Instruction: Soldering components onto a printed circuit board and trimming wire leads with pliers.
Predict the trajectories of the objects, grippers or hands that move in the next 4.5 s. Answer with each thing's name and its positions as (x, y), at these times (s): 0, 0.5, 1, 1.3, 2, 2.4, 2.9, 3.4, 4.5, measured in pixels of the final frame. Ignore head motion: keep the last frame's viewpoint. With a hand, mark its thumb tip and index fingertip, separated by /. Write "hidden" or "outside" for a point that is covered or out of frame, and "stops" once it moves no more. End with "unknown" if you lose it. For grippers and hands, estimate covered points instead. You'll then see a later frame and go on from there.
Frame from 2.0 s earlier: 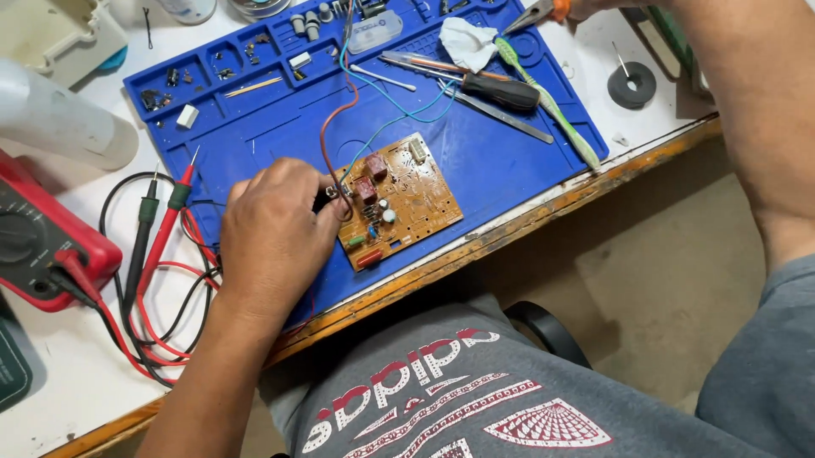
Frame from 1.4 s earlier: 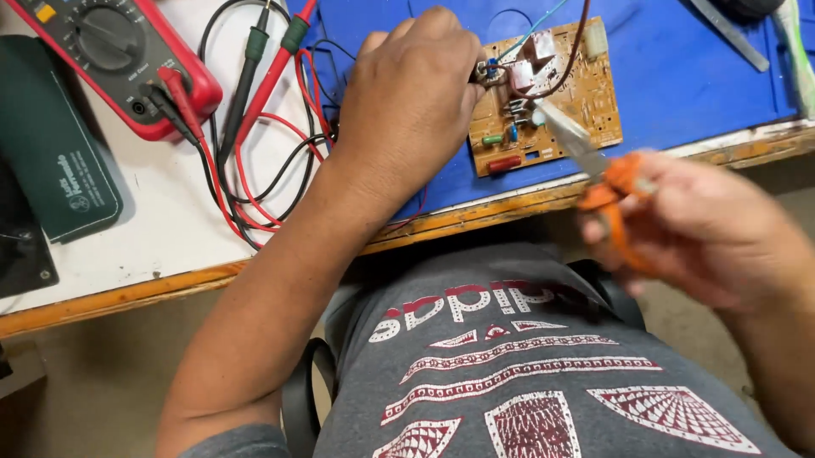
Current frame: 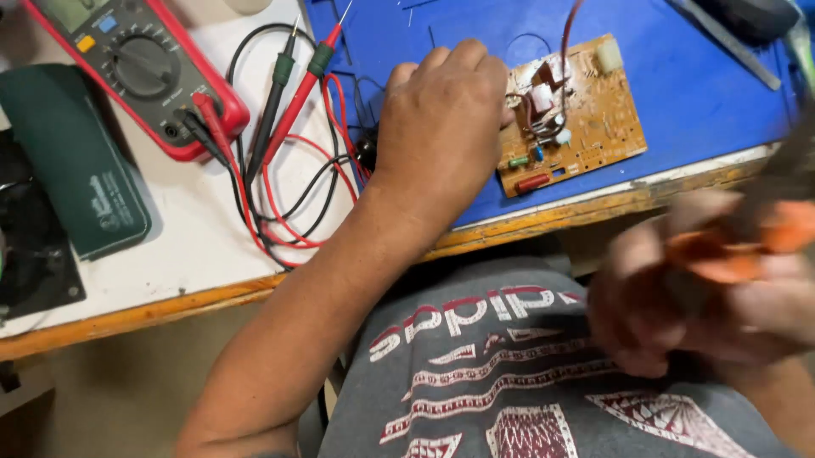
orange-handled long-nose pliers: (739, 239) (582, 164) (589, 125) (566, 183) (535, 168) (630, 133) (562, 158) (626, 173) (699, 115)
brown and green circuit board: (570, 117) (572, 111) (565, 116) (567, 113) (563, 118) (547, 137) (575, 115) stops
brown wire: (565, 45) (565, 45) (565, 45) (565, 45) (610, 85) (591, 17) (660, 63) (595, 10) (546, 79)
light blue wire with blue connector: (566, 45) (595, 39) (555, 37) stops
left hand: (499, 110)/(483, 98) (496, 112)/(500, 77) (499, 115)/(503, 72) (491, 124)/(475, 107) (470, 100)/(487, 106) (497, 125)/(480, 115) (545, 95)/(547, 53) (517, 73)/(517, 65) (510, 114)/(509, 100)
right hand: (670, 229)/(636, 243) (613, 201)/(598, 175) (628, 160)/(562, 154) (615, 237)/(547, 204) (561, 207)/(523, 194) (672, 162)/(641, 122) (593, 197)/(549, 201) (657, 221)/(608, 206) (717, 167)/(687, 155)

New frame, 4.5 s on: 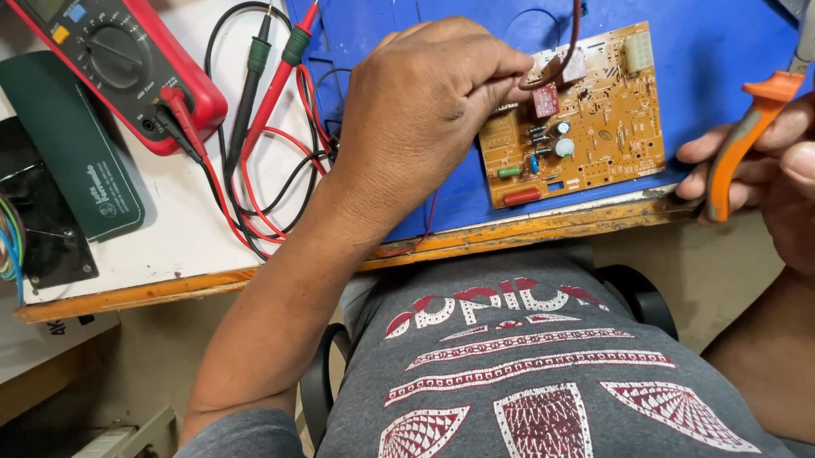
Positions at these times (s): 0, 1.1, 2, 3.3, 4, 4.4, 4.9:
orange-handled long-nose pliers: (783, 87) (787, 79) (797, 65) outside outside outside (810, 41)
brown wire: (570, 48) (661, 106) (656, 87) (684, 52) stops
light blue wire with blue connector: (534, 31) (534, 31) (534, 31) (534, 31) (523, 12) (500, 35) (488, 31)
left hand: (527, 86)/(526, 70) (529, 95)/(507, 95) (526, 91)/(533, 42) (524, 58)/(542, 21) (475, 50)/(472, 46) (495, 52)/(497, 56) (497, 49)/(469, 60)
right hand: (791, 156)/(756, 137) (796, 146)/(757, 127) (795, 135)/(761, 121) (793, 128)/(772, 107) (806, 120)/(771, 96) (812, 113)/(774, 94) (806, 119)/(773, 97)

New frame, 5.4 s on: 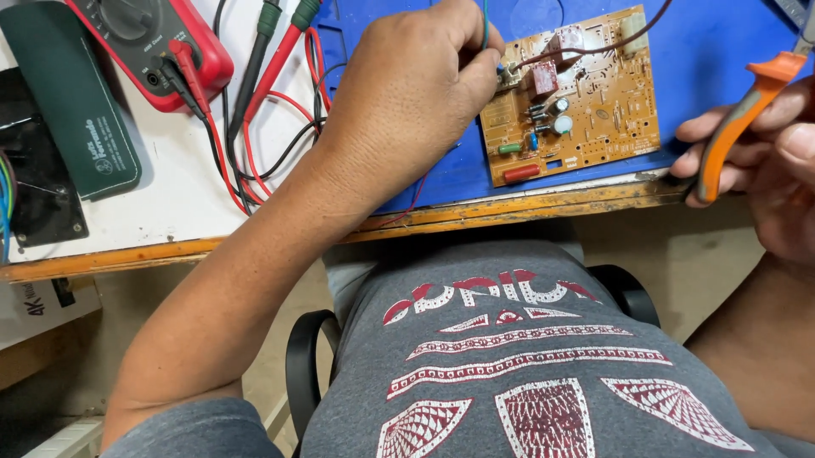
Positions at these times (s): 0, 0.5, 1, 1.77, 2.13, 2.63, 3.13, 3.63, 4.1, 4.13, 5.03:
orange-handled long-nose pliers: (784, 69) (786, 69) (783, 71) (775, 78) (770, 76) (784, 65) (762, 9) (773, 13) (786, 18) stops
brown and green circuit board: (570, 98) (570, 98) (570, 98) (570, 98) (570, 98) (570, 98) (581, 94) outside outside outside outside
brown wire: (624, 45) (624, 45) (588, 38) (572, 40) (577, 38) (623, 25) stops
light blue wire with blue connector: (485, 23) (496, 24) (485, 21) (484, 27) (489, 27) (509, 19) (509, 19) hidden hidden hidden hidden
left hand: (480, 57)/(481, 69) (497, 64)/(473, 61) (507, 51)/(483, 70) (504, 61)/(477, 75) (504, 61)/(477, 70) (513, 89)/(488, 67) (525, 196)/(503, 152) outside/(460, 23) (485, 38)/outside (480, 46)/outside (491, 45)/outside
right hand: (788, 136)/(754, 117) (788, 139)/(751, 117) (787, 141)/(752, 117) (784, 140)/(748, 121) (789, 121)/(748, 116) (801, 99)/(749, 86) (681, 122)/(717, 77) outside (615, 33)/outside (614, 35)/outside (606, 47)/outside

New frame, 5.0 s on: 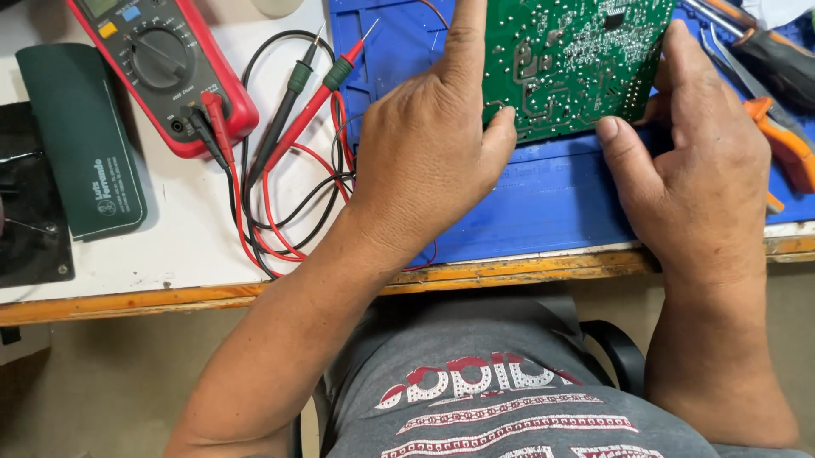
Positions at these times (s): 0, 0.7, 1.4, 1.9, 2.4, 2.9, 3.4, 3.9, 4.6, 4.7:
brown and green circuit board: (576, 61) (568, 74) stops
left hand: (501, 115)/outside (481, 87)/outside (471, 107)/(479, 10) (469, 106)/(480, 16) (469, 105)/(478, 24) (507, 99)/(473, 10) (471, 106)/(478, 40) stops

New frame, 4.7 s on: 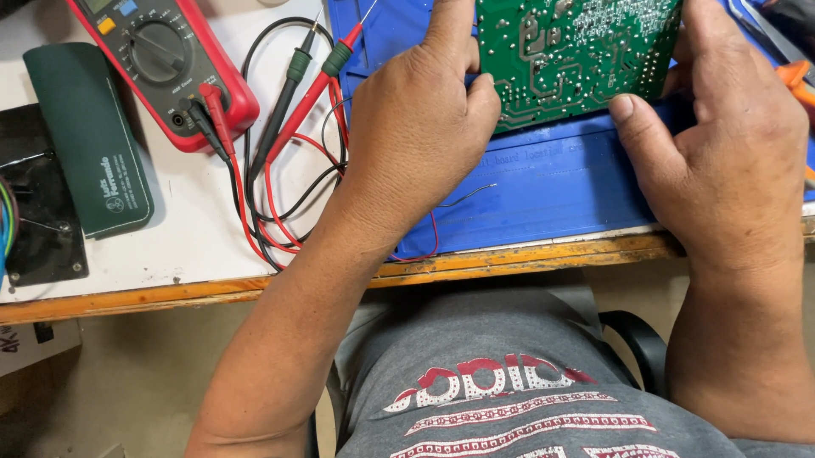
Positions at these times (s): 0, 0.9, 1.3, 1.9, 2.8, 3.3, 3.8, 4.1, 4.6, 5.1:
orange-handled long-nose pliers: (795, 80) (795, 80) (795, 80) (795, 80) (795, 80) (795, 80) (795, 80) (795, 80) (795, 80) (760, 86)
brown and green circuit board: (574, 51) (582, 49) (638, 65) (614, 164) (632, 159) (635, 152) (613, 65) (604, 71) (643, 99) (590, 153)
left hand: (473, 85)/(476, 18) (523, 95)/outside (513, 85)/outside (478, 106)/(512, 73) (515, 107)/(552, 93) (550, 143)/(529, 54) (533, 117)/outside (511, 105)/outside (480, 121)/(510, 86) (482, 180)/(505, 177)
right hand: (620, 105)/outside (623, 108)/outside (659, 84)/(717, 70) (703, 112)/(709, 156) (696, 98)/(718, 133) (694, 115)/(732, 126) (663, 80)/(728, 20) (661, 81)/(704, 20) (680, 78)/(710, 80) (763, 141)/(785, 81)

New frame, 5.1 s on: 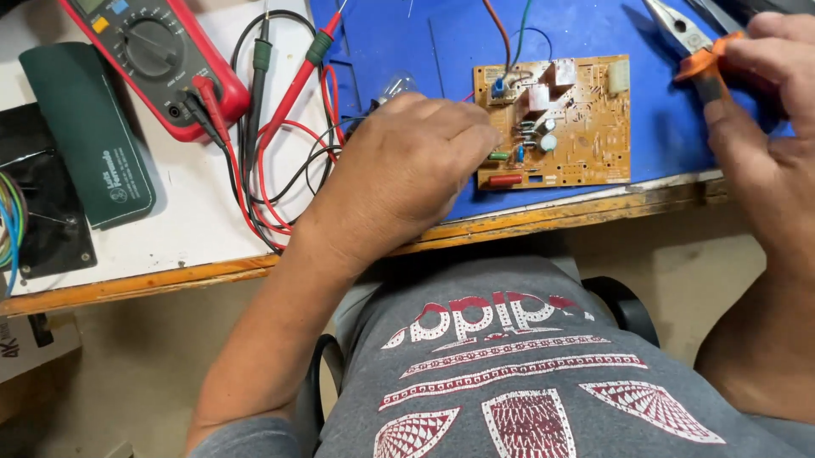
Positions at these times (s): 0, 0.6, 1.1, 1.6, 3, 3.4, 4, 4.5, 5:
orange-handled long-nose pliers: (704, 55) (739, 138) (522, 210) (516, 194) (514, 176) (512, 184) (525, 187) (534, 189) (776, 89)
brown and green circuit board: (554, 123) (550, 125) (555, 130) (557, 125) (563, 116) (566, 118) (566, 120) (565, 121) (611, 115)
left hand: (460, 153)/(480, 149) (509, 177)/(490, 77) (520, 192)/(470, 118) (511, 186)/(482, 102) (498, 177)/(488, 102) (486, 179)/(488, 102) (501, 181)/(489, 100) (505, 186)/(489, 101) (544, 130)/(458, 140)
right hand: (710, 105)/(726, 49) (740, 144)/(705, 142) (559, 243)/(533, 235) (557, 235)/(519, 225) (550, 234)/(522, 230) (552, 240)/(512, 236) (563, 237)/(519, 233) (573, 240)/(530, 232) (693, 138)/(727, 62)

